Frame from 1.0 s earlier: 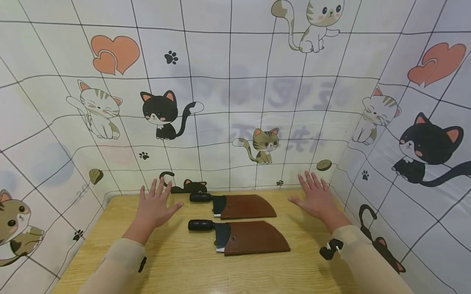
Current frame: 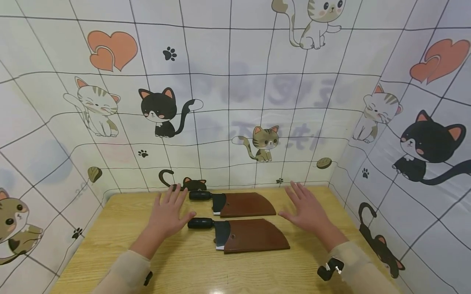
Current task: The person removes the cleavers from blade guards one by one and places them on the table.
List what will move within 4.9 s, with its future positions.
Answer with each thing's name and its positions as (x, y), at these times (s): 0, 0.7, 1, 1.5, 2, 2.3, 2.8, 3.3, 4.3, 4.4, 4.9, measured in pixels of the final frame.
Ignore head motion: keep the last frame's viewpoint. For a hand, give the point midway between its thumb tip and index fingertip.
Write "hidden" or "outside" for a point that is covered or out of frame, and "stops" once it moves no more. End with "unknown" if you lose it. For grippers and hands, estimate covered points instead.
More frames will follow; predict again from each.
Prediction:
left hand: (194, 201) (206, 212) (209, 217) (214, 221) (216, 222) (216, 223) (215, 225) (215, 226) (214, 222) stops
right hand: (286, 200) (269, 215) (263, 221) (250, 228) (241, 235) (238, 236) (236, 238) (235, 237) (237, 235) stops

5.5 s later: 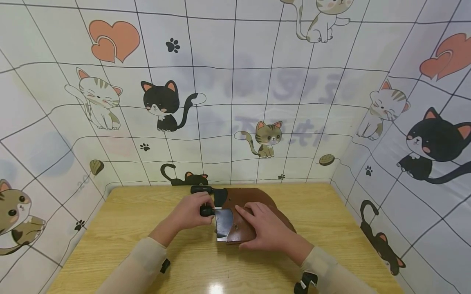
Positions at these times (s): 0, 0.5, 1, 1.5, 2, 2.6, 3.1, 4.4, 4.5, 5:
black-handled cleaver: (224, 223) (220, 222) (220, 220) (220, 220) (222, 220) (222, 221) (220, 220) (216, 221) stops
brown leather blade guard: (257, 225) (263, 223) (264, 222) (266, 222) (268, 222) (268, 223) (270, 222) (274, 223) stops
left hand: (214, 213) (207, 213) (209, 210) (209, 210) (211, 210) (210, 210) (208, 211) (203, 211) stops
right hand: (241, 226) (248, 224) (249, 223) (251, 223) (253, 223) (253, 223) (256, 223) stops

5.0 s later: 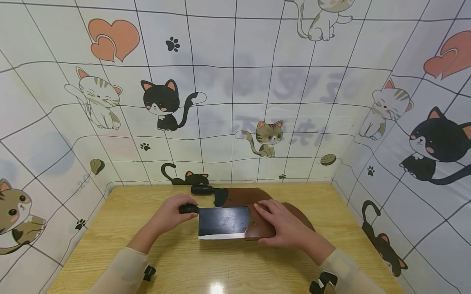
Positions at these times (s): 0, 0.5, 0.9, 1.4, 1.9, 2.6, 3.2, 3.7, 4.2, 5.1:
black-handled cleaver: (213, 221) (211, 221) (208, 221) (206, 221) (204, 220) (199, 220) (194, 222) (192, 224) (193, 230) (193, 232)
brown leather blade guard: (276, 223) (279, 221) (280, 222) (282, 222) (285, 220) (293, 220) (297, 220) (296, 223) (291, 231) (288, 233)
left hand: (200, 211) (198, 210) (196, 210) (193, 210) (190, 209) (186, 210) (180, 211) (179, 213) (181, 219) (180, 222)
right hand: (260, 223) (262, 222) (263, 221) (266, 221) (270, 220) (275, 219) (281, 219) (281, 221) (276, 230) (274, 232)

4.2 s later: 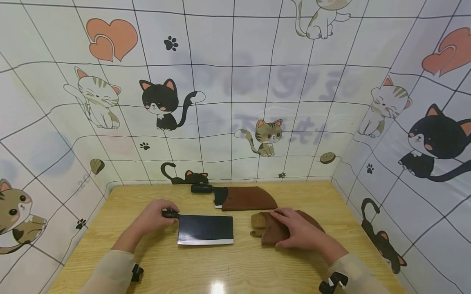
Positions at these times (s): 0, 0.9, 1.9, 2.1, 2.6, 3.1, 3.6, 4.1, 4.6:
left hand: (181, 218) (180, 221) (193, 202) (199, 196) (212, 188) stops
right hand: (276, 228) (273, 230) (264, 211) (257, 205) (240, 197) (232, 199) stops

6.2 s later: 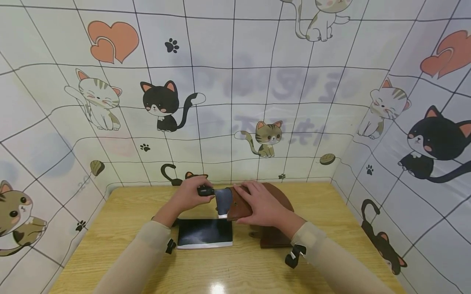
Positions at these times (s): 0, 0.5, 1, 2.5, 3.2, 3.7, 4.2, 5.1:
brown leather blade guard: (258, 202) (258, 203) (259, 203) (259, 204) (262, 202) (262, 201) (265, 200) (268, 200)
right hand: (238, 204) (239, 204) (239, 204) (240, 206) (244, 203) (244, 202) (248, 202) (252, 202)

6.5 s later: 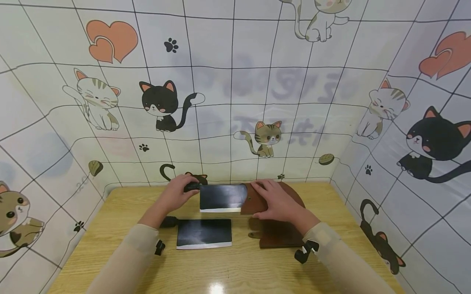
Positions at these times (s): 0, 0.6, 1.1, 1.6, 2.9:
black-handled cleaver: (213, 198) (209, 197) (208, 196) (204, 195) (194, 197)
brown leather blade guard: (271, 198) (273, 197) (274, 196) (277, 196) (285, 195)
left hand: (201, 188) (198, 188) (196, 187) (192, 187) (182, 189)
right hand: (255, 199) (257, 198) (259, 197) (263, 196) (272, 195)

